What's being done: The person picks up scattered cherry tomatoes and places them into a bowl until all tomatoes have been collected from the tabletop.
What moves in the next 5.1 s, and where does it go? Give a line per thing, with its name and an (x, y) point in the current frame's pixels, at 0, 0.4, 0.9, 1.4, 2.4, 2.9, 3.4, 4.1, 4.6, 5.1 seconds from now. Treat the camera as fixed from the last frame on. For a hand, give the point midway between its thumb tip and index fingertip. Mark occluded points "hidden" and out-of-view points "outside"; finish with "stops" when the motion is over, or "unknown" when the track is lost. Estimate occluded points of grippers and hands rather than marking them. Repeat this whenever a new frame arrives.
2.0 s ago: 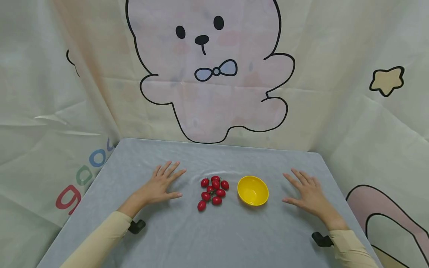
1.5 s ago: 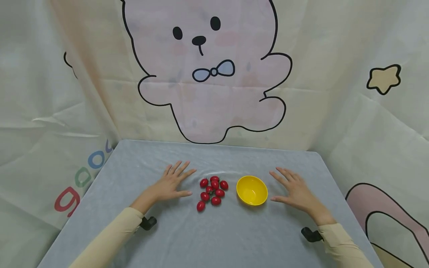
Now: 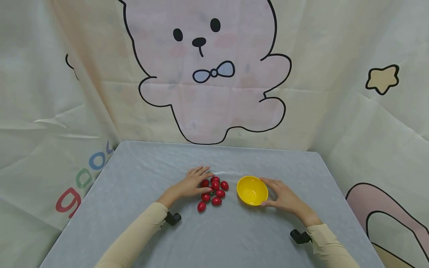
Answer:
red cherry tomato: (215, 185) (215, 185) (215, 185) (217, 185) (218, 183) (218, 181) (218, 176) (219, 174) (223, 173) (227, 171)
left hand: (215, 183) (218, 184) (218, 186) (218, 186) (221, 185) (221, 182) (221, 179) (223, 176) (227, 174) (231, 173)

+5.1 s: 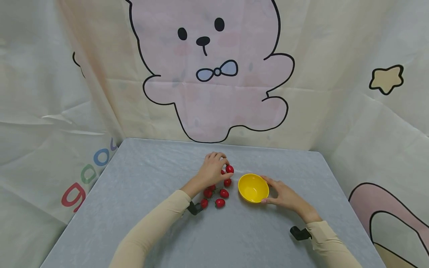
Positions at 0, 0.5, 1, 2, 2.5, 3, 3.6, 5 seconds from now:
red cherry tomato: (229, 170) (233, 170) (235, 171) (242, 173) (244, 175) (247, 178) (249, 181) (248, 189)
left hand: (233, 171) (237, 172) (239, 173) (246, 175) (249, 177) (251, 179) (254, 184) (254, 188)

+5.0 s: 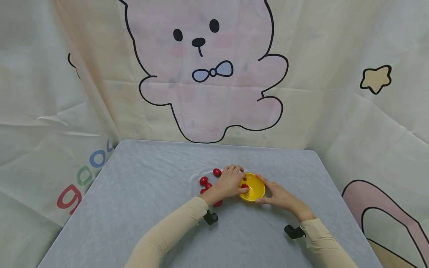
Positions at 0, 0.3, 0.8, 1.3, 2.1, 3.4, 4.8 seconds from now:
left hand: (250, 186) (250, 186) (248, 183) (240, 180) (228, 183) (207, 182) (203, 183)

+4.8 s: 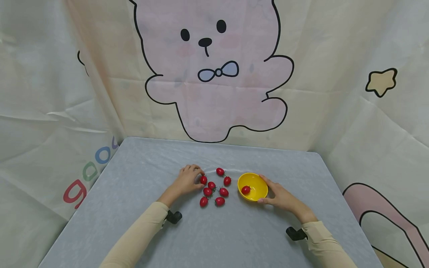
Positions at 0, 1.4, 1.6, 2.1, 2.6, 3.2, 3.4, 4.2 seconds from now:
red cherry tomato: (203, 179) (206, 176) (208, 175) (211, 174) (216, 173) (221, 173) (223, 173) (231, 174)
left hand: (207, 181) (211, 178) (211, 177) (215, 176) (221, 176) (227, 175) (228, 175) (236, 176)

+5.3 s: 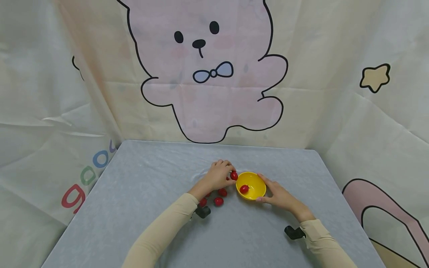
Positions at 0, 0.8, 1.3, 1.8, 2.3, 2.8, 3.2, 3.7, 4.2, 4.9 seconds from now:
red cherry tomato: (234, 176) (237, 176) (239, 178) (243, 178) (245, 177) (252, 187) stops
left hand: (239, 178) (242, 179) (245, 180) (248, 180) (250, 180) (247, 178) (241, 177) (232, 175) (227, 177) (224, 174)

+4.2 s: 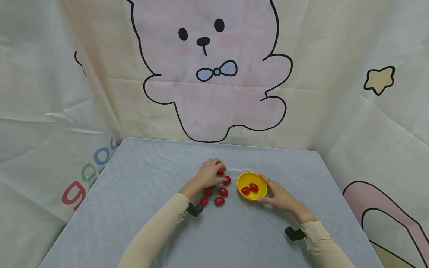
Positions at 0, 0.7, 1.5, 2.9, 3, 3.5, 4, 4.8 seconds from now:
red cherry tomato: (220, 171) (220, 171) (220, 171) (220, 171) (219, 171) (220, 170) (221, 168) (229, 168)

